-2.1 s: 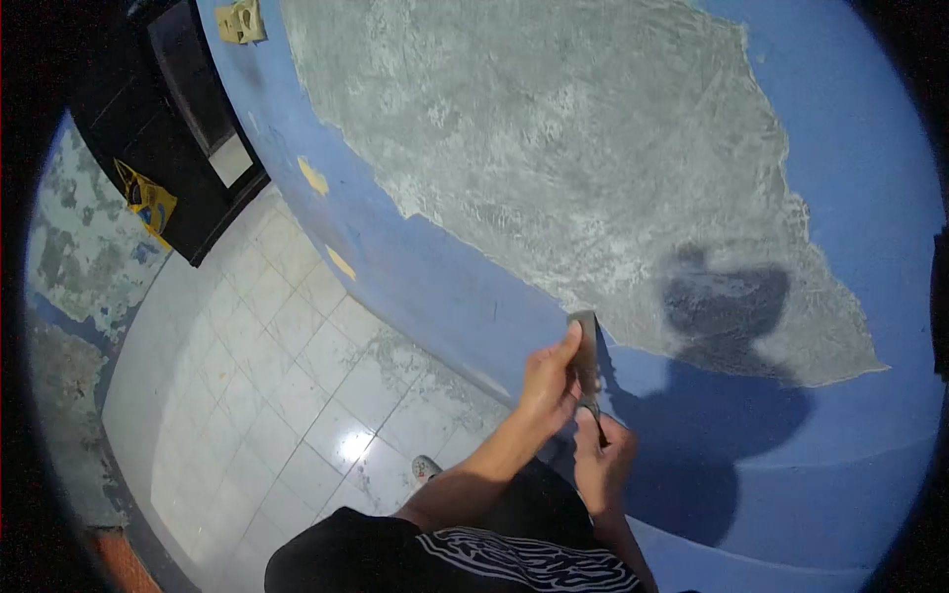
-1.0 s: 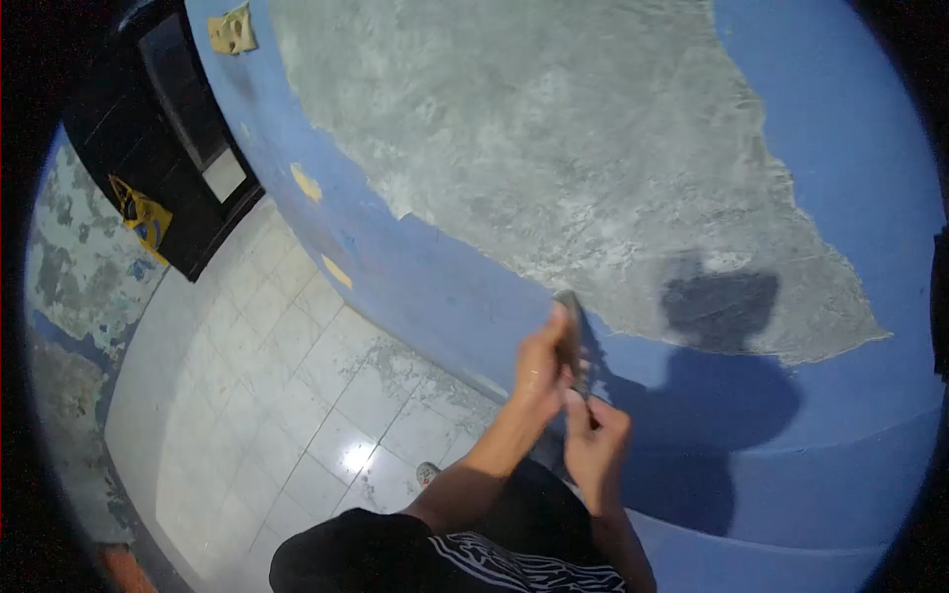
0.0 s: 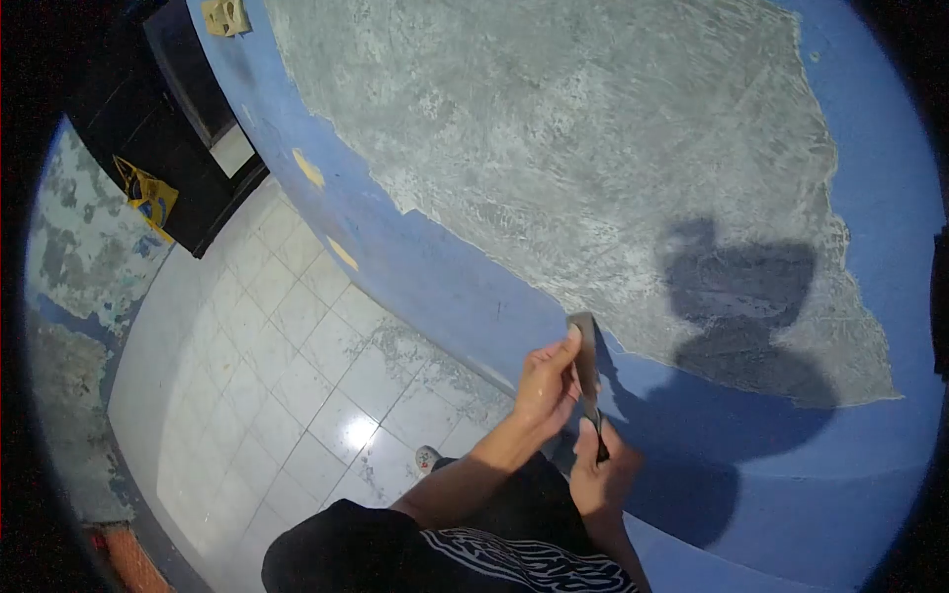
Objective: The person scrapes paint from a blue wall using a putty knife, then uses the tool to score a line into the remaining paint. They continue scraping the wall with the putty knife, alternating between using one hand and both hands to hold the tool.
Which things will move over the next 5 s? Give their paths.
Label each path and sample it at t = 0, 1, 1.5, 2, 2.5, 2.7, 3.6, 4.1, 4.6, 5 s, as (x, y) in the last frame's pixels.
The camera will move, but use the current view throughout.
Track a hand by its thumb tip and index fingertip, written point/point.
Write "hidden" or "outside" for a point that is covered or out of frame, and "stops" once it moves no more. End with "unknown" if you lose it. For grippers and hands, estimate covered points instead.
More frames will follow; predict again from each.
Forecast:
metal putty knife with black handle: (589, 382) (578, 365) (580, 363) (575, 363) (575, 371) (568, 358) (568, 358) (565, 365) stops
left hand: (570, 327)/(587, 351) (548, 312)/(574, 339) (553, 309)/(578, 335) (547, 306)/(569, 336) (551, 313)/(571, 342) (542, 301)/(565, 329) stops
right hand: (585, 421)/(584, 419) (580, 407)/(583, 398) (587, 405)/(587, 406) (580, 406)/(582, 400) (581, 414)/(584, 413) (577, 407)/(580, 405) (570, 400)/(572, 399) (564, 401)/(566, 398) stops

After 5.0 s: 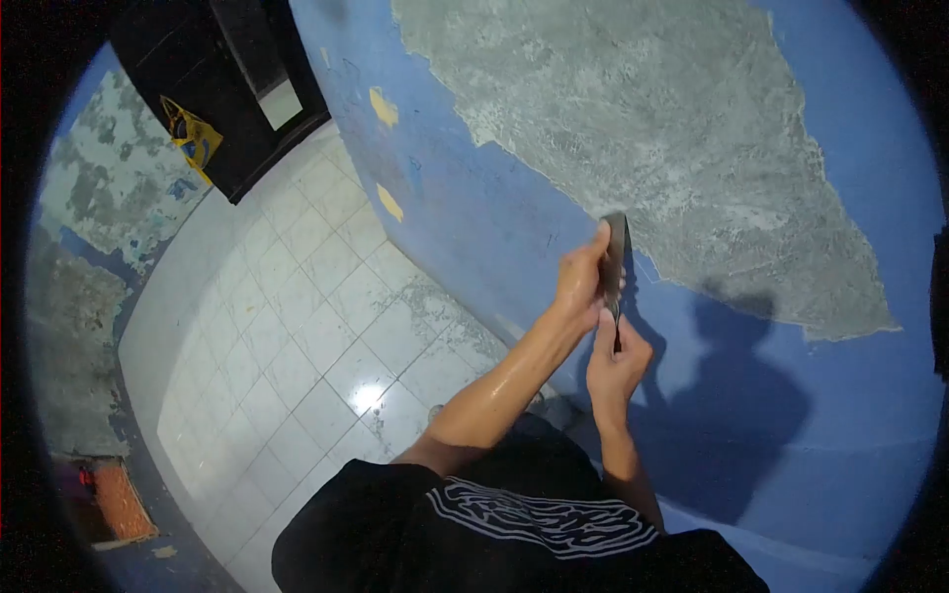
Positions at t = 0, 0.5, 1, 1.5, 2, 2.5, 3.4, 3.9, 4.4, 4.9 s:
metal putty knife with black handle: (612, 280) (572, 326) (534, 288) (569, 249) (570, 228) (575, 231) (571, 230) (570, 234) (583, 248) (606, 263)
left hand: (601, 216)/(614, 246) (574, 329)/(584, 350) (525, 308)/(527, 316) (522, 258)/(550, 244) (524, 234)/(571, 223) (527, 234)/(569, 226) (539, 232)/(541, 231) (541, 242)/(539, 242) (550, 255)/(558, 256) (556, 254)/(567, 252)
right hand: (607, 304)/(605, 305) (577, 355)/(563, 371) (552, 354)/(554, 351) (615, 259)/(598, 251) (617, 247)/(593, 235) (621, 248)/(598, 239) (622, 247)/(599, 234) (621, 245)/(599, 235) (635, 257)/(615, 245) (647, 270)/(623, 255)

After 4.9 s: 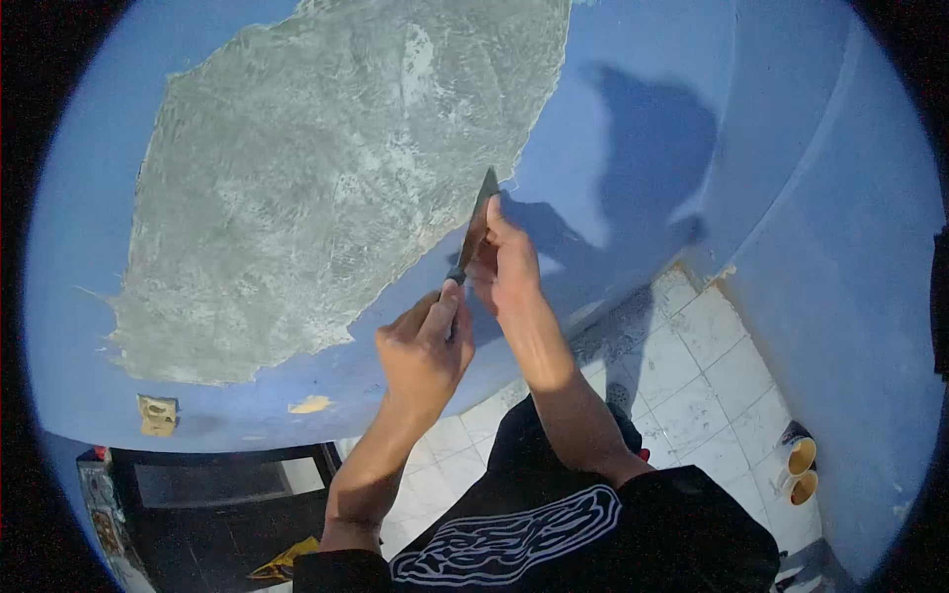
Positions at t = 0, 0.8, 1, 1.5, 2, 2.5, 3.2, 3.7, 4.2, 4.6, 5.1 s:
metal putty knife with black handle: (469, 252) (465, 263) (447, 257) (445, 275) (411, 280) (445, 254) (444, 266) (445, 274) (454, 273) (467, 255) (442, 272)
left hand: (443, 313)/(440, 304) (453, 310)/(454, 310) (433, 305)/(434, 306) (451, 323)/(450, 325) (398, 322)/(391, 324) (430, 310)/(433, 268) (438, 307)/(442, 298) (439, 313)/(438, 315) (445, 316)/(445, 311) (450, 306)/(452, 294) (439, 304)/(436, 314)
right hand: (492, 197)/(470, 225) (474, 212)/(457, 233) (468, 208)/(452, 233) (465, 218)/(445, 239) (482, 249)/(450, 275) (479, 211)/(461, 229) (473, 214)/(463, 241) (472, 216)/(463, 244) (475, 217)/(466, 246) (486, 210)/(479, 241) (472, 214)/(465, 247)

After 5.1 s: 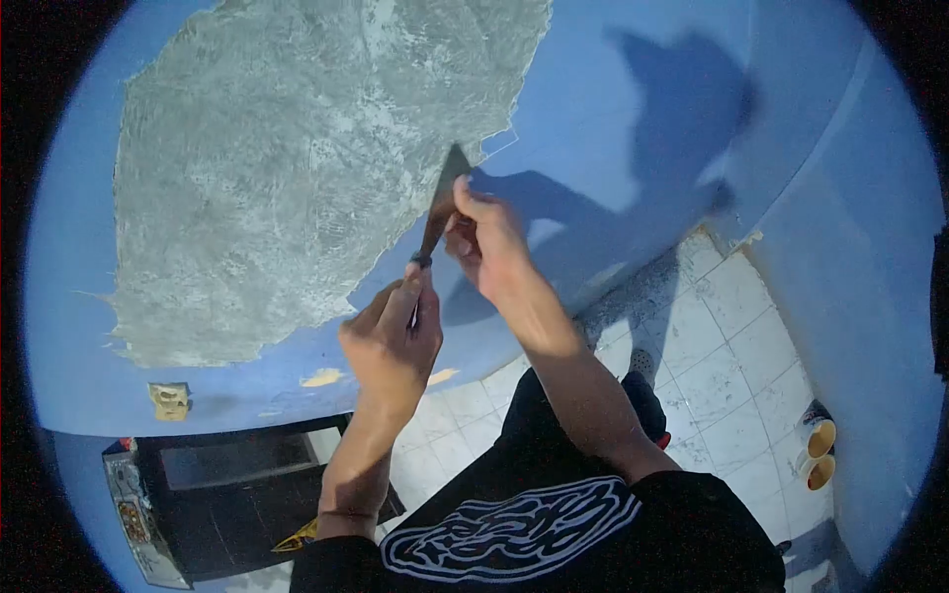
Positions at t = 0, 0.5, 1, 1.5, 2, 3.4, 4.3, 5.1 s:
metal putty knife with black handle: (432, 236) (434, 235) (432, 239) (447, 226) (443, 229) (478, 208) (450, 231) (461, 237)
left hand: (426, 271)/(423, 283) (429, 279)/(428, 285) (434, 281)/(430, 285) (441, 258)/(413, 270) (445, 258)/(414, 289) (459, 263)/(456, 220) (454, 253)/(448, 220) (475, 260)/(468, 217)
right hand: (466, 170)/(460, 207) (461, 177)/(452, 210) (461, 176)/(455, 205) (466, 171)/(459, 205) (475, 167)/(468, 196) (496, 156)/(483, 187) (481, 164)/(473, 199) (483, 177)/(479, 212)

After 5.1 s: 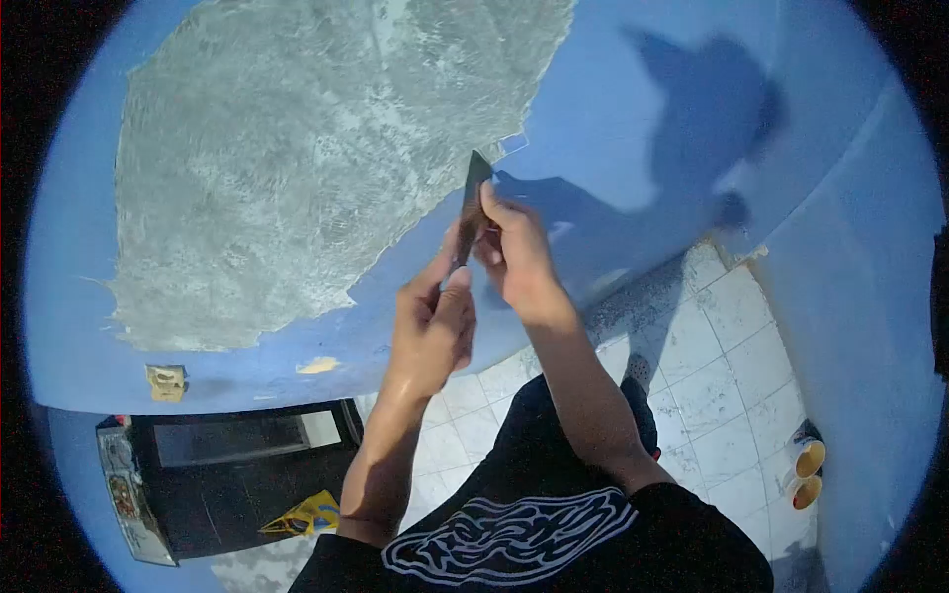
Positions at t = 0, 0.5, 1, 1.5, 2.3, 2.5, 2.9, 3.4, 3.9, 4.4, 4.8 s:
metal putty knife with black handle: (464, 242) (470, 220) (471, 225) (478, 233) (462, 237) (464, 226) (465, 232) (478, 223) (480, 220) (465, 226) (463, 229)
left hand: (477, 268)/(473, 223) (461, 259)/(463, 219) (468, 255)/(466, 217) (487, 249)/(479, 208) (457, 270)/(453, 235) (460, 274)/(450, 234) (467, 271)/(458, 232) (478, 262)/(463, 222) (472, 261)/(463, 221) (453, 274)/(445, 234) (454, 278)/(450, 233)
right hand: (490, 182)/(484, 217) (492, 170)/(480, 210) (496, 167)/(484, 204) (506, 165)/(500, 201) (489, 173)/(483, 208) (492, 164)/(481, 201) (498, 161)/(488, 202) (510, 155)/(497, 196) (504, 159)/(501, 203) (489, 172)/(478, 213) (492, 171)/(480, 213)

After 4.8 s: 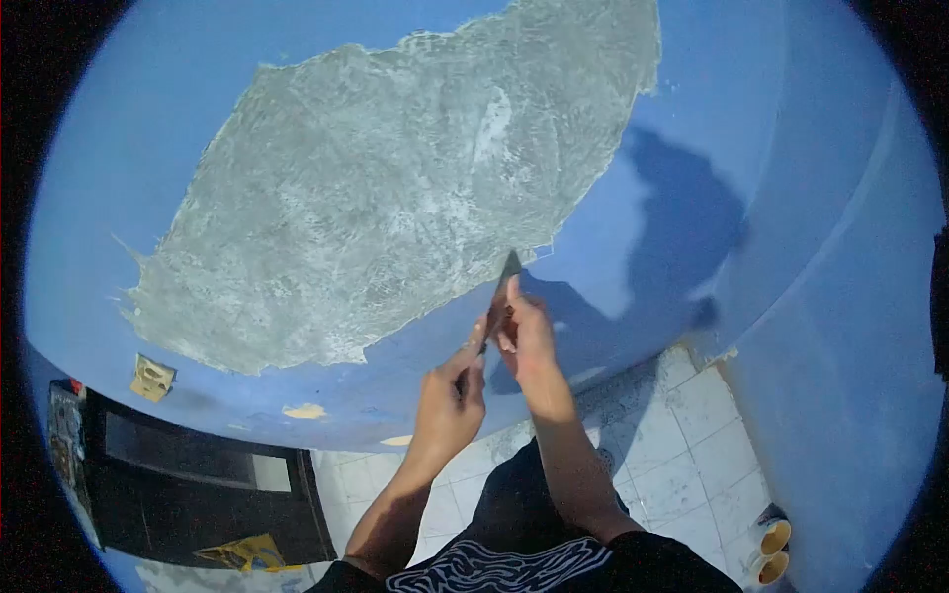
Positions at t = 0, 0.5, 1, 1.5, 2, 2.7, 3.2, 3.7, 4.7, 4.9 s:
metal putty knife with black handle: (494, 316) (499, 314) (509, 317) (494, 300) (543, 290) (501, 314) (504, 320) (495, 312) (509, 316) (502, 313)
left hand: (483, 355)/(486, 317) (491, 356)/(495, 317) (505, 350)/(504, 312) (488, 330)/(488, 301) (519, 324)/(519, 289) (494, 349)/(491, 318) (507, 350)/(503, 316) (490, 344)/(489, 316) (507, 347)/(504, 319) (500, 343)/(497, 314)
right hand: (523, 271)/(506, 304) (528, 267)/(509, 299) (536, 269)/(521, 303) (527, 267)/(510, 300) (561, 257)/(542, 283) (526, 269)/(508, 297) (530, 276)/(516, 307) (522, 268)/(501, 304) (534, 275)/(516, 310) (529, 269)/(512, 307)

